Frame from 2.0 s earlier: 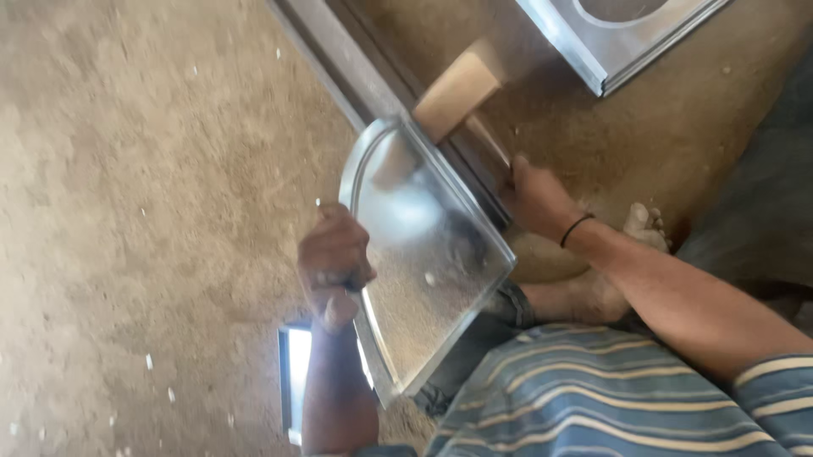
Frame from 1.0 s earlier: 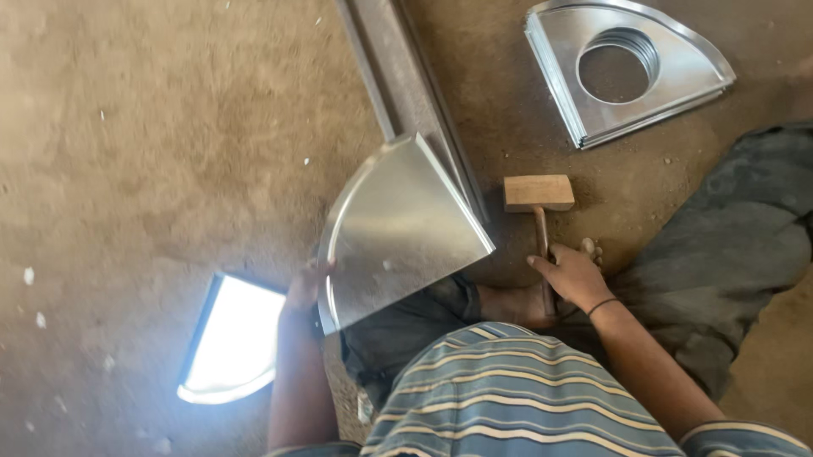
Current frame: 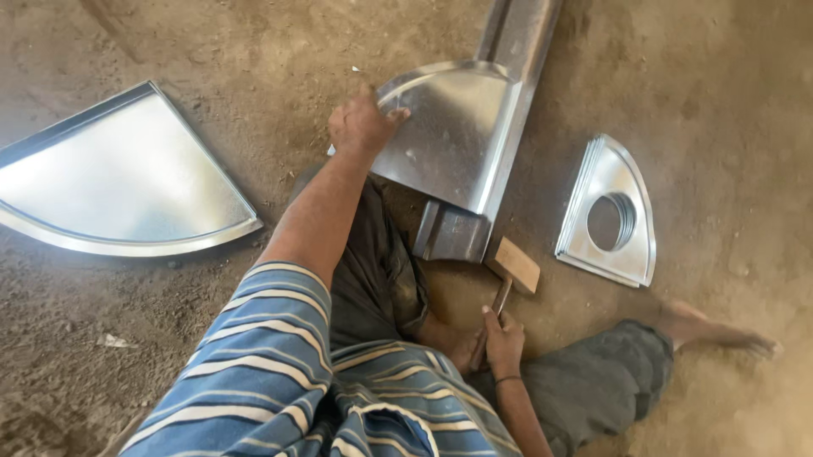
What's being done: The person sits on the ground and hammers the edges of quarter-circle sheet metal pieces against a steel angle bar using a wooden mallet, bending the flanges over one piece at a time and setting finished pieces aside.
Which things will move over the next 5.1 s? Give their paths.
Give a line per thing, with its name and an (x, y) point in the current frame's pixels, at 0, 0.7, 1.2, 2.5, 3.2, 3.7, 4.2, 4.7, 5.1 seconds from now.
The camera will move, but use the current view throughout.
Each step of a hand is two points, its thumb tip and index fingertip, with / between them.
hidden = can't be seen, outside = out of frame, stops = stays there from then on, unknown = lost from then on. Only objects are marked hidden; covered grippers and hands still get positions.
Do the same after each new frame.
quarter-circle sheet metal piece: (438, 137) (440, 131) (440, 134) (451, 217) (487, 230) (480, 232) (491, 234) stops
wooden mallet: (509, 277) (509, 280) (508, 281) (506, 283) (506, 283) (508, 283) (554, 254) (538, 247) (556, 252)
left hand: (408, 115)/(372, 102) (407, 110)/(374, 92) (397, 112)/(371, 109) (534, 152)/(540, 168) (532, 131)/(528, 182) (519, 138)/(515, 185) (530, 140)/(524, 182) (531, 142)/(519, 176) (536, 146)/(520, 184)
right hand: (488, 309)/(485, 322) (481, 302)/(480, 319) (482, 309)/(481, 322) (476, 304)/(468, 298) (480, 305)/(475, 308) (493, 313)/(523, 294) (561, 309)/(545, 317) (537, 304)/(526, 305) (550, 304)/(536, 307)

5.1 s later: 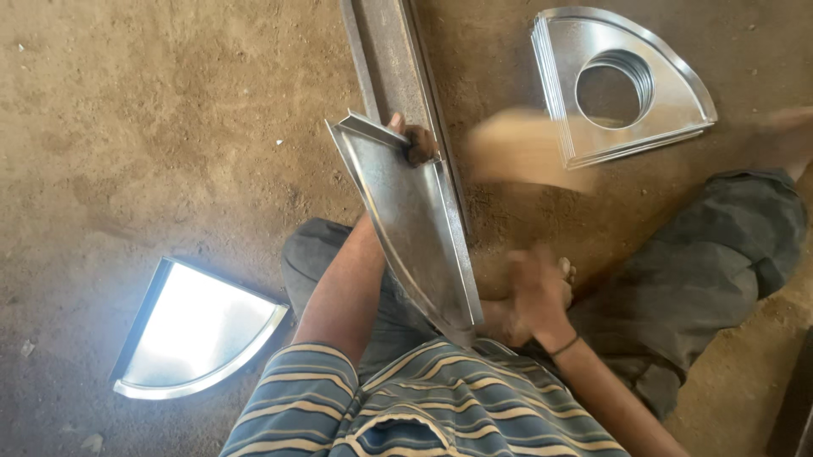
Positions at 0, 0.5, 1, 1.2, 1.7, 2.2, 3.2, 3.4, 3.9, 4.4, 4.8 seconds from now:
quarter-circle sheet metal piece: (413, 222) (407, 232) (412, 215) (403, 174) (371, 134) (379, 108) (381, 125) (386, 136) (377, 122) (368, 120) (372, 117)
wooden mallet: (531, 171) (515, 169) (480, 155) (468, 123) (460, 75) (466, 96) (503, 179) (668, 233) (706, 260) (494, 222) (509, 214)
left hand: (393, 111)/(411, 153) (391, 110)/(410, 163) (382, 95)/(410, 133) (371, 94)/(396, 105) (426, 241)/(431, 209) (445, 233)/(436, 230) (441, 230)/(426, 229) (439, 233)/(426, 232) stops
right hand: (521, 246)/(515, 254) (519, 236)/(511, 250) (468, 238)/(481, 238) (451, 218)/(466, 212) (435, 171)/(448, 170) (444, 191)/(463, 182) (510, 265)/(515, 278) (577, 326)/(562, 319) (585, 294)/(571, 301) (515, 290)/(515, 317) (529, 282)/(520, 306)

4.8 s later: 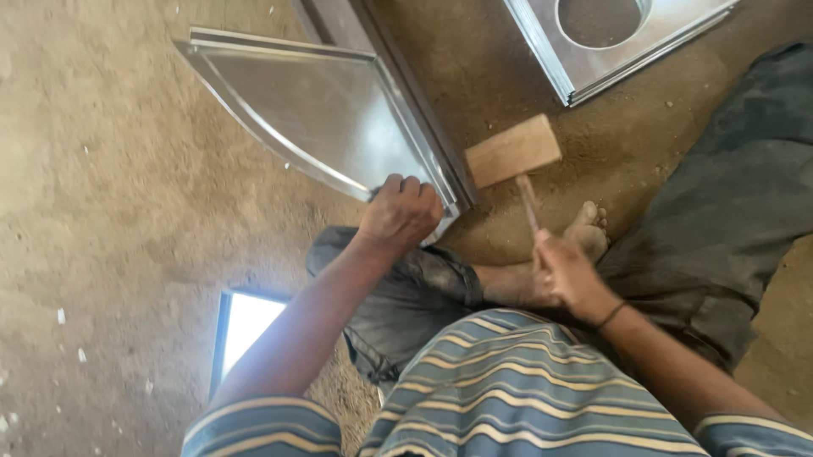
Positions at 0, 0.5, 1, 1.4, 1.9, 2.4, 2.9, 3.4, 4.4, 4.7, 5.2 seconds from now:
quarter-circle sheet metal piece: (328, 114) (326, 111) (329, 115) (330, 115) (334, 108) (330, 111) (325, 110) (328, 112) (340, 108) (343, 101) (349, 98)
wooden mallet: (520, 170) (547, 159) (551, 165) (583, 108) (455, 110) (732, 50) (638, 99) (443, 89) (545, 0) outside outside
left hand: (426, 205)/(418, 213) (428, 208)/(423, 212) (425, 205)/(418, 213) (423, 203)/(415, 211) (396, 188)/(395, 188) (389, 192)/(383, 201) (390, 190)/(382, 198) (388, 190)/(380, 199) (389, 197)/(389, 197) stops
right hand: (546, 234)/(543, 261) (541, 242)/(538, 259) (537, 242)/(540, 269) (529, 124)/(515, 144) (436, 183)/(454, 182) (579, 186)/(552, 181) (544, 168)/(517, 189) (470, 158)/(480, 184) (511, 92)/(492, 127) (505, 76)/(488, 119) (475, 77)/(467, 114)

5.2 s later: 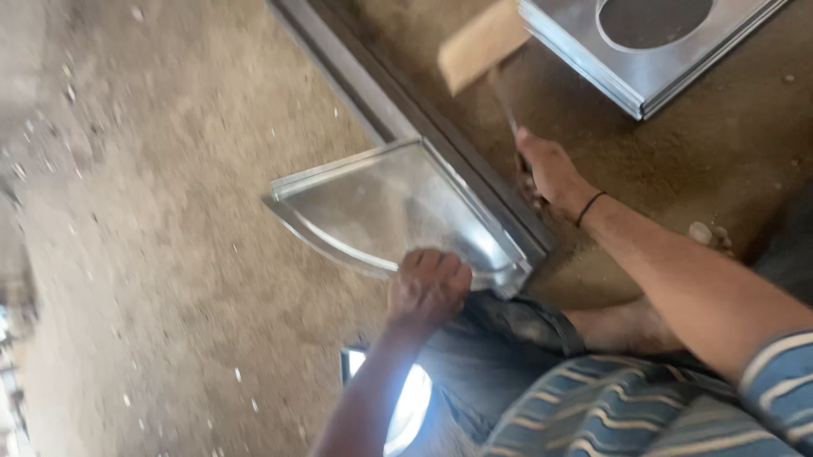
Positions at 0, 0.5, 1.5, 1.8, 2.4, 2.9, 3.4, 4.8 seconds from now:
wooden mallet: (490, 63) (642, 80) (540, 67) (556, 81) (560, 160) (630, 162) (639, 174) (525, 137)
left hand: (456, 282)/(454, 283) (459, 282)/(454, 287) (459, 281)/(459, 284) (461, 282)/(462, 282) (460, 285)/(458, 284) (464, 277)/(461, 282) (467, 285)/(466, 284) (473, 292)/(468, 294)
right hand: (514, 143)/(516, 176) (617, 141)/(590, 167) (532, 142)/(530, 176) (559, 129)/(560, 173) (597, 228)/(598, 261) (611, 258)/(611, 273) (639, 269)/(622, 292) (561, 197)/(562, 228)

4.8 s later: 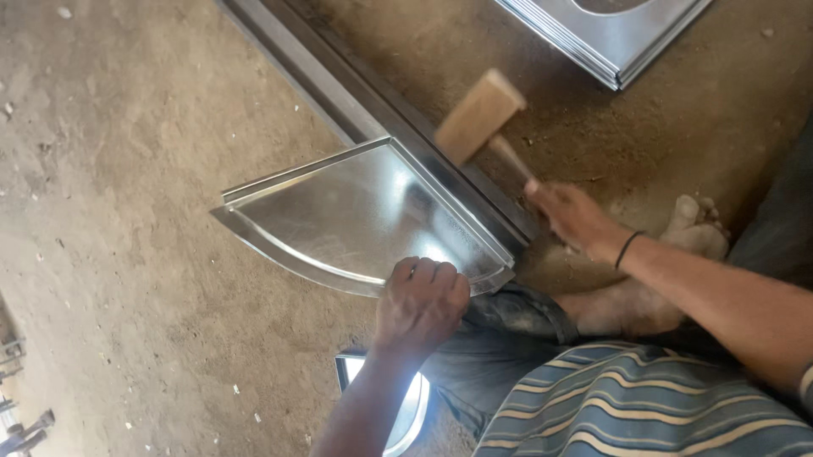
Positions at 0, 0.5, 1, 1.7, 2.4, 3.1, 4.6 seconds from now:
quarter-circle sheet metal piece: (366, 218) (358, 216) (359, 216) (362, 215) (365, 224) (395, 245) (381, 224)
wooden mallet: (490, 131) (437, 127) (512, 97) (501, 160) (550, 193) (584, 206) (559, 201)
left hand: (453, 295)/(448, 297) (450, 285)/(447, 294) (451, 285)/(448, 295) (450, 290)/(445, 300) (447, 288)/(448, 297) (333, 281)/(315, 300) (344, 246)/(347, 246)
right hand: (531, 188)/(535, 217) (490, 166)/(505, 194) (511, 140)/(514, 175) (559, 215)/(562, 244) (602, 262)/(608, 296) (603, 263)/(620, 280) (584, 261)/(600, 266)

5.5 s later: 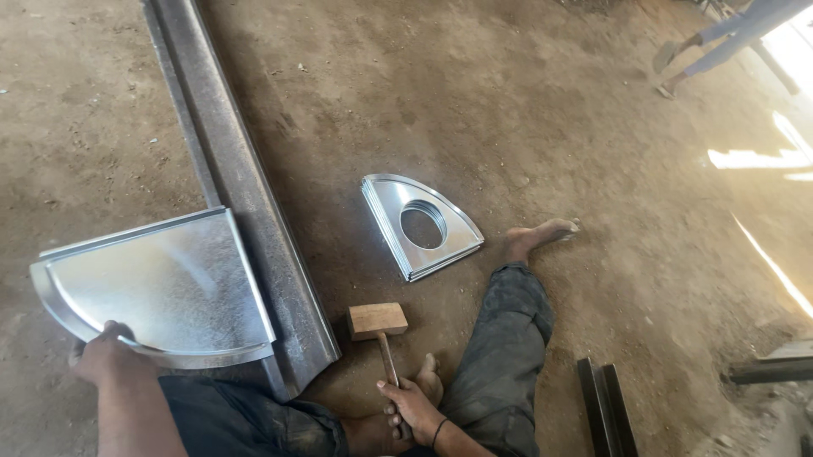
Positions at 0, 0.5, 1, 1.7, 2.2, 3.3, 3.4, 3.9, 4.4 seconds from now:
quarter-circle sheet metal piece: (165, 289) (167, 295) (166, 286) (164, 287) (218, 265) (170, 284) (172, 284) (172, 282) (221, 271)
wooden mallet: (380, 333) (373, 295) (332, 290) (205, 267) (366, 289) (335, 294) (310, 265) (221, 299) (361, 326)
left hand: (124, 318)/(97, 321) (104, 322)/(85, 329) (107, 298)/(91, 302) (107, 309)/(91, 320) (162, 284)/(148, 291) (118, 300)/(94, 326) (117, 299)/(91, 326) (118, 300)/(94, 327) (182, 286)/(165, 300)
right hand: (380, 382)/(388, 392) (372, 366)/(375, 368) (362, 367)/(361, 362) (270, 295)/(263, 273) (399, 355)/(396, 331) (393, 354)/(386, 324) (372, 339)/(364, 307) (309, 337)/(293, 313) (411, 368)/(403, 344)

